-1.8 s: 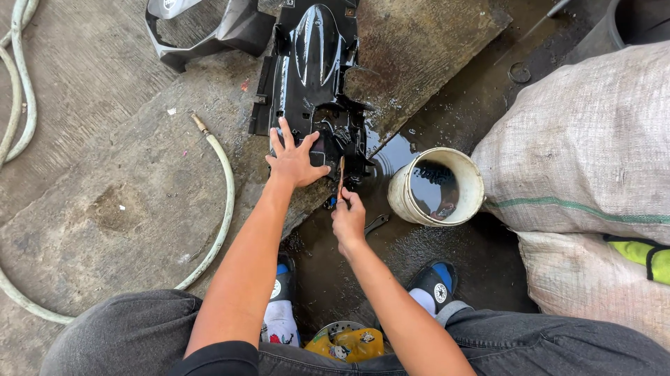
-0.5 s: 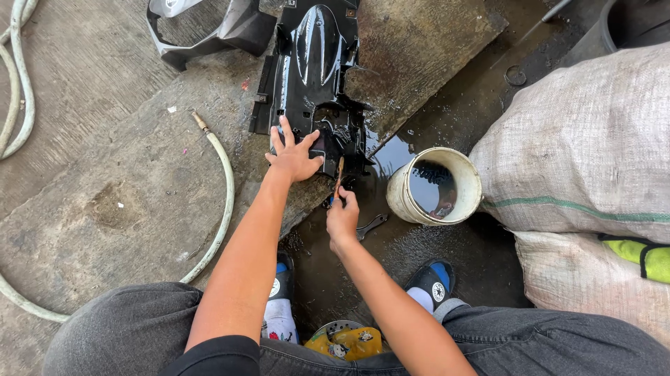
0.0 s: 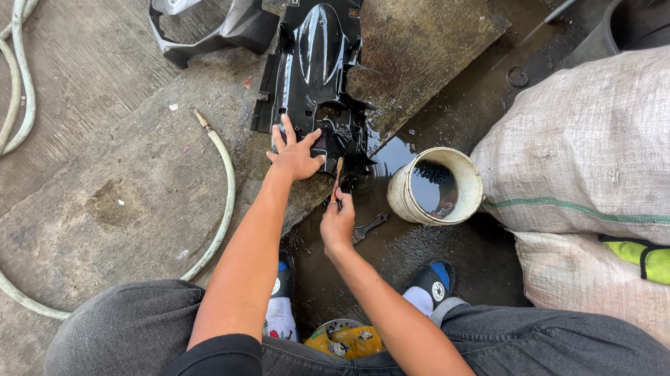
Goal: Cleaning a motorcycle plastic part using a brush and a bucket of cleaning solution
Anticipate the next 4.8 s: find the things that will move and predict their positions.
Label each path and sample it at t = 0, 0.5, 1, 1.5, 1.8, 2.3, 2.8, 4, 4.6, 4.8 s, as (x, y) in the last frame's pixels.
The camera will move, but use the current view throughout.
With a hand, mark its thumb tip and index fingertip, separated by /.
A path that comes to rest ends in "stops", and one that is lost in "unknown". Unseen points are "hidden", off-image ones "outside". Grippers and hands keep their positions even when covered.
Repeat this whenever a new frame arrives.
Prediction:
orange toothbrush: (337, 179) (338, 166) (347, 169) (348, 171) (347, 172) (345, 151) (347, 151) (352, 154) (347, 143) (346, 143)
right hand: (334, 201)/(334, 189) (340, 193)/(337, 183) (352, 196)/(348, 185) (352, 196)/(349, 184) (351, 198)/(348, 186) (358, 174)/(350, 160) (361, 174)/(355, 162) (361, 178)/(357, 168) (358, 164)/(353, 155) (359, 165)/(355, 155)

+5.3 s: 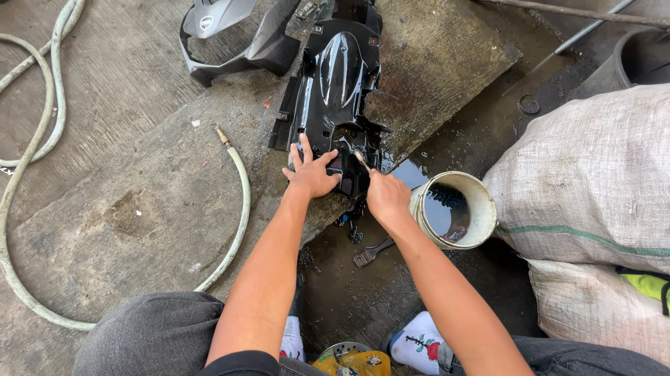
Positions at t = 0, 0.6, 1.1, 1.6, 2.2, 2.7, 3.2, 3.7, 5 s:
orange toothbrush: (365, 165) (366, 172) (365, 166) (362, 165) (363, 179) (371, 179) (370, 175) (371, 196) (360, 207)
right hand: (376, 182)/(371, 175) (371, 204)/(374, 183) (372, 197)/(374, 176) (370, 192)/(370, 175) (364, 208)/(364, 197) (369, 204)/(370, 192) (373, 195)/(374, 187) (374, 222)/(372, 212) (360, 230)/(355, 223)

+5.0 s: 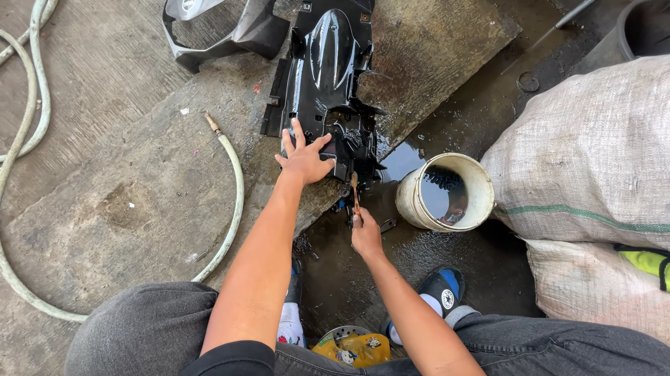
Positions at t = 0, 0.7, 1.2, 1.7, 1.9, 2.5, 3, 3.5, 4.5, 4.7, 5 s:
orange toothbrush: (356, 194) (357, 178) (349, 190) (353, 191) (348, 190) (351, 191) (355, 192) (356, 192) (351, 194) (355, 198) (353, 199)
right hand: (356, 217)/(351, 211) (358, 201)/(353, 193) (348, 212)/(337, 205) (351, 213)/(342, 207) (346, 211)/(337, 203) (352, 212)/(345, 202) (356, 214)/(350, 205) (376, 200)/(376, 201) (364, 208)/(364, 210) (367, 213)/(366, 215) (366, 213)/(365, 216)

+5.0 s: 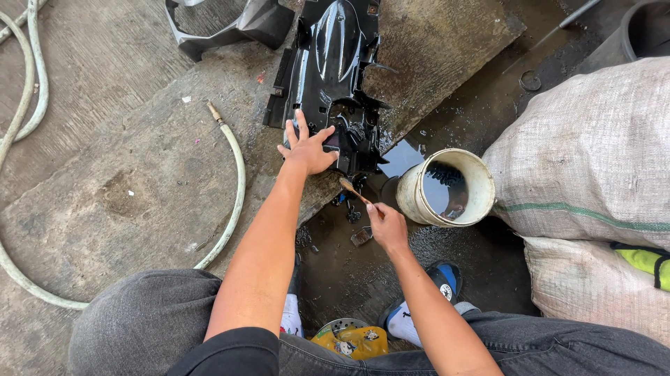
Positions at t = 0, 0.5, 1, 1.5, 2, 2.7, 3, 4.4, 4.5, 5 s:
orange toothbrush: (357, 193) (350, 179) (340, 173) (330, 169) (317, 163) (329, 168) (316, 166) (327, 155) (314, 150) (314, 149)
left hand: (335, 152)/(330, 128) (327, 151)/(332, 131) (309, 143)/(298, 103) (311, 144)/(299, 111) (309, 143)/(297, 111) (308, 144)/(296, 111) (307, 142)/(296, 110) (295, 137)/(299, 112) (293, 138)/(299, 111) (294, 129)/(301, 112)
right hand: (370, 208)/(368, 211) (365, 186)/(372, 188) (358, 174)/(364, 172) (346, 167)/(353, 165) (335, 162)/(341, 161) (350, 171)/(354, 173) (337, 173)/(340, 176) (345, 167)/(347, 179) (333, 163)/(338, 174) (331, 158)/(339, 172)

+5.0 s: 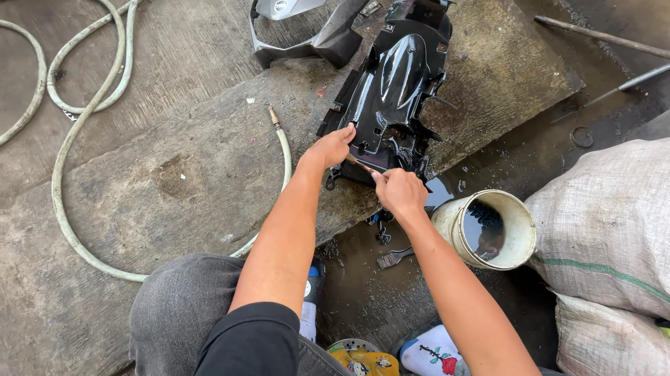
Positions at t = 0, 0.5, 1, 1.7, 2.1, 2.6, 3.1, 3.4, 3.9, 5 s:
orange toothbrush: (363, 165) (382, 175) (398, 179) (402, 197) (410, 186) (412, 193) (405, 213) (401, 207) (437, 204) (444, 200)
left hand: (344, 142)/(352, 127) (361, 170)/(350, 126) (379, 183)/(361, 132) (377, 183)/(357, 131) (378, 184)/(359, 131) (379, 184)/(360, 132) (379, 183)/(360, 131) (379, 183)/(360, 131) (379, 182)/(359, 130) (376, 159)/(357, 137)
right hand: (379, 177)/(383, 191) (393, 191)/(393, 200) (404, 198)/(396, 210) (403, 216)/(396, 225) (409, 204)/(399, 217) (414, 210)/(408, 219) (406, 230)/(397, 238) (398, 225)/(390, 233) (445, 217)/(443, 216) (458, 213)/(458, 217)

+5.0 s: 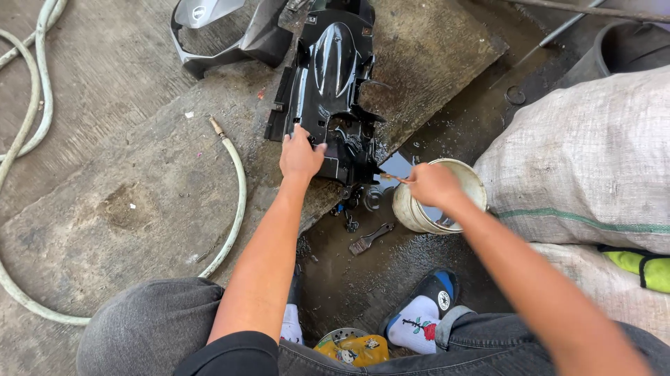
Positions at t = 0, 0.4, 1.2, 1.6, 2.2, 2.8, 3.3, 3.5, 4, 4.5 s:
black plastic motorcycle fender: (328, 98) (330, 97) (335, 74) (344, 79) (333, 75) (334, 74) (332, 74) stops
orange toothbrush: (398, 179) (472, 193) (445, 199) (435, 204) (338, 169) (324, 163) (320, 162) (321, 160) (341, 160) (346, 166)
left hand: (326, 152)/(304, 134) (315, 141)/(312, 137) (304, 108)/(306, 90) (319, 146)/(294, 84) (308, 142)/(282, 83) stops
right hand: (412, 189)/(414, 192) (496, 202)/(494, 203) (458, 204)/(452, 202) (446, 204)/(443, 207) (358, 182)/(344, 175) (333, 184)/(332, 176) (323, 187)/(322, 180) (334, 185)/(330, 179) (362, 172)/(355, 170) (364, 180)/(359, 175)

